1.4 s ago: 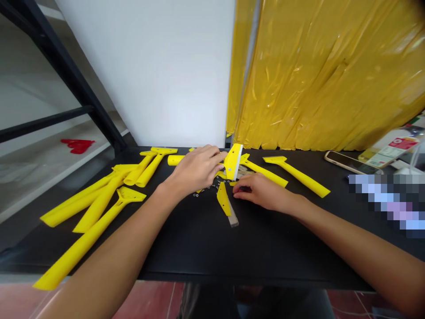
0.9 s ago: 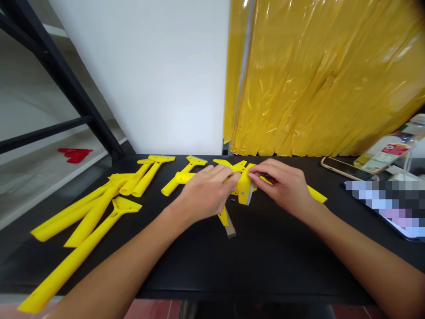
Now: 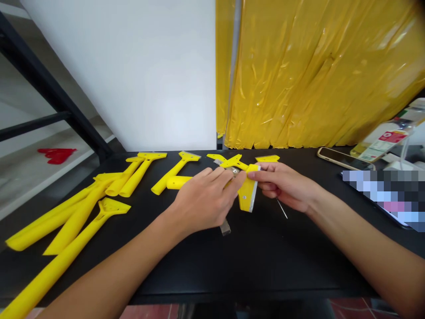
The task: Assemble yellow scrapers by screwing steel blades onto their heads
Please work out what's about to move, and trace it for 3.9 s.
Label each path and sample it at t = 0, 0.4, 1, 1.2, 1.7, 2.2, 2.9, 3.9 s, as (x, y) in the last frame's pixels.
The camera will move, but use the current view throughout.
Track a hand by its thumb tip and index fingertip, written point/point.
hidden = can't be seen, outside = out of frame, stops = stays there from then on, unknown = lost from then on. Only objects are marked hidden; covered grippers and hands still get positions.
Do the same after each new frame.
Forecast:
yellow scraper with steel blade: (231, 186) (231, 186) (192, 174) (193, 177) (193, 179) (207, 199) (204, 204) (204, 204)
small screwdriver: (279, 203) (272, 197) (250, 179) (248, 181) (245, 182) (271, 158) (270, 159) (265, 163)
small metal screw: hidden hidden hidden hidden (230, 197) (237, 169) (236, 170) hidden
left hand: (234, 193)/(244, 176) (233, 192)/(245, 172) (214, 157)/(203, 164) (215, 158)/(203, 163) (215, 160)/(204, 166) (233, 176)/(229, 180) (229, 177)/(231, 178) (234, 173)/(226, 183)
right hand: (247, 175)/(261, 179) (255, 159)/(255, 166) (249, 169)/(245, 177) (246, 172)/(244, 179) (251, 168)/(247, 175) (295, 146)/(285, 149) (288, 151)/(281, 150) (282, 158)/(278, 157)

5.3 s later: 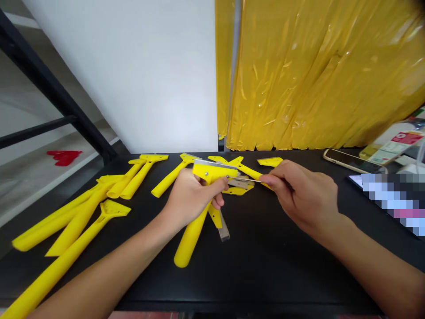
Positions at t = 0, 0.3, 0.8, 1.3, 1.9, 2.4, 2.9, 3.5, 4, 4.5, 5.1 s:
yellow scraper with steel blade: (199, 213) (195, 210) (211, 179) (212, 176) (210, 172) (207, 171) (205, 169) (211, 177) (205, 171) (212, 175) (204, 175)
small screwdriver: (258, 182) (248, 181) (246, 181) (242, 182) (244, 178) (243, 180) (241, 178) (241, 175) (237, 178) (240, 173) (237, 180)
left hand: (230, 182)/(228, 191) (222, 175)/(218, 190) (221, 177)/(225, 170) (218, 173)/(222, 164) (215, 170)/(219, 163) (214, 169)/(219, 161) (212, 167)/(219, 159) (210, 174)/(219, 159) (214, 169)/(219, 156) (215, 174)/(221, 160) (212, 173)/(215, 162)
right hand: (257, 182)/(267, 186) (251, 185)/(256, 188) (244, 186)/(249, 188) (239, 187)/(236, 189) (243, 182)/(248, 183) (240, 183)/(243, 186) (242, 182)/(246, 186) (251, 174)/(247, 189) (247, 181)/(242, 199) (248, 174)/(245, 188) (241, 183)/(244, 203)

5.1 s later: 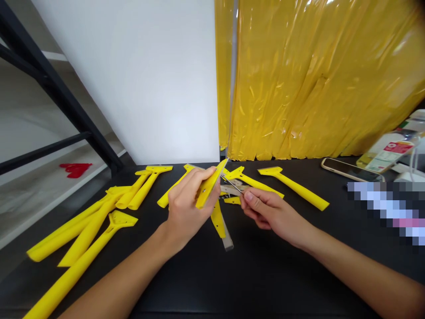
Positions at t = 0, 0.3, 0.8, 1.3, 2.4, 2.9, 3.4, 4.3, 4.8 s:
yellow scraper with steel blade: (209, 186) (208, 188) (207, 187) (205, 186) (225, 181) (315, 170) (317, 188) (323, 192) (323, 192)
small screwdriver: (239, 191) (241, 189) (242, 191) (238, 194) hidden hidden (319, 183) (274, 189) (248, 192)
yellow scraper handle: (256, 183) (256, 183) (256, 183) (256, 183) (256, 183) (256, 183) (256, 183) (248, 184) (203, 196)
left hand: (216, 184)/(219, 174) (219, 185)/(217, 174) (219, 181)/(216, 176) (215, 182)/(216, 179) (230, 177)/(232, 171) (210, 186)/(209, 186) (208, 193)/(212, 191) (228, 177)/(232, 180) (213, 174)/(207, 177)
right hand: (243, 193)/(246, 212) (243, 193)/(242, 198) (247, 197)/(247, 201) (243, 194)/(251, 212) (239, 201)/(229, 198) (326, 175)/(322, 180) (328, 184)/(328, 188) (243, 197)/(256, 198) (240, 199)/(240, 190)

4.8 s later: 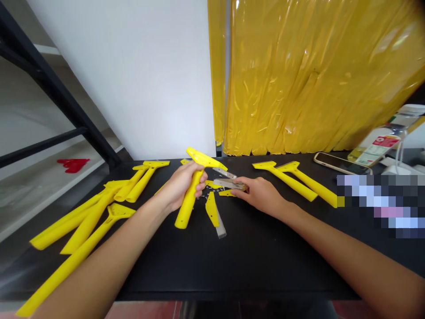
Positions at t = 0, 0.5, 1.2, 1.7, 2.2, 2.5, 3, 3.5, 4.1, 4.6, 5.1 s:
small screwdriver: (240, 185) (243, 177) (244, 183) (249, 190) (249, 170) (245, 173) (250, 182) (244, 173) (241, 176) (239, 177) (255, 167)
yellow scraper handle: (193, 186) (195, 198) (201, 214) (199, 214) (195, 217) (194, 217) (196, 218) (200, 222) (200, 222) (199, 223) (188, 204)
steel blade: (227, 184) (229, 185) (231, 179) (230, 178) (228, 182) (229, 186) (231, 187) (233, 190) (236, 189) (234, 192) (214, 173)
left hand: (205, 167)/(200, 171) (216, 177)/(214, 181) (229, 191)/(227, 193) (229, 181)/(224, 197) (230, 182)/(222, 200) (229, 182)/(222, 200) (227, 179)/(226, 198) (240, 198)/(229, 211) (238, 194)/(225, 208) (237, 194)/(224, 212) (218, 177)/(208, 193)
right hand: (233, 192)/(233, 184) (236, 189)/(242, 193) (237, 185)/(241, 188) (236, 189)/(235, 186) (234, 182)/(238, 189) (232, 186)/(237, 191) (238, 187)/(235, 180) (234, 187)/(233, 179) (234, 184)/(234, 182) (232, 187)/(232, 185) (240, 175)/(242, 182)

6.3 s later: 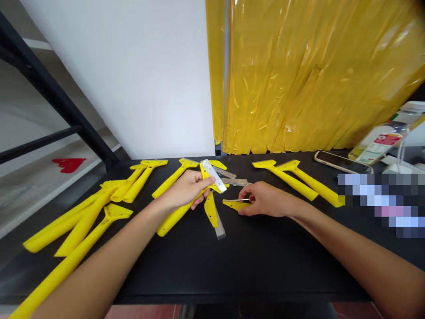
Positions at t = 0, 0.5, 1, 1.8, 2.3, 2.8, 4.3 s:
small screwdriver: (246, 200) (247, 188) (239, 175) (241, 179) (239, 185) (238, 190) (236, 180)
yellow scraper handle: (186, 205) (185, 205) (194, 222) (196, 221) (197, 221) (197, 222) (194, 218)
steel blade: (214, 175) (212, 174) (228, 189) (229, 191) (222, 181) (222, 180) (226, 183)
yellow clamp plate: (236, 206) (236, 189) (237, 188) (234, 187) (231, 191) (230, 190) (227, 192)
left hand: (219, 179)/(208, 194) (217, 176)/(206, 193) (230, 192)/(222, 207) (230, 195)/(222, 208) (222, 193)/(221, 206) (222, 195)/(220, 203) (231, 185)/(224, 200)
right hand: (239, 212)/(240, 205) (245, 190)/(247, 191) (238, 181)/(247, 190) (230, 188)/(227, 190) (228, 193)/(222, 192) (230, 193)/(221, 181) (231, 189)/(225, 188)

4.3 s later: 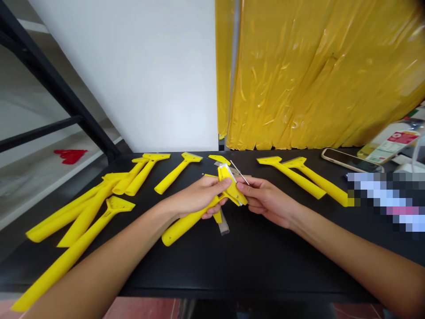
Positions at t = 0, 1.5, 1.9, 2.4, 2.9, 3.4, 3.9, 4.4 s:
small screwdriver: (242, 175) (250, 170) (248, 164) (225, 192) (223, 185) (234, 167) (229, 171) (233, 170)
yellow scraper handle: (197, 214) (183, 186) (182, 185) (177, 184) (179, 185) (201, 208) (203, 214) (202, 215)
steel blade: (231, 178) (199, 149) (196, 147) (196, 148) (203, 149) (215, 158) (217, 163) (218, 163)
yellow clamp plate: (232, 188) (196, 154) (194, 152) (193, 151) (200, 154) (213, 164) (214, 169) (215, 169)
left hand: (236, 181)/(229, 196) (202, 154)/(197, 168) (201, 154)/(196, 165) (199, 153)/(193, 162) (204, 155)/(196, 168) (221, 169)/(217, 182) (221, 174)/(220, 187) (222, 174)/(220, 186)
right hand: (236, 185)/(229, 183) (252, 171)/(253, 167) (252, 167)/(247, 160) (224, 189)/(218, 190) (223, 187)/(223, 191) (221, 175)/(225, 175) (225, 178)/(227, 182) (226, 178)/(229, 177)

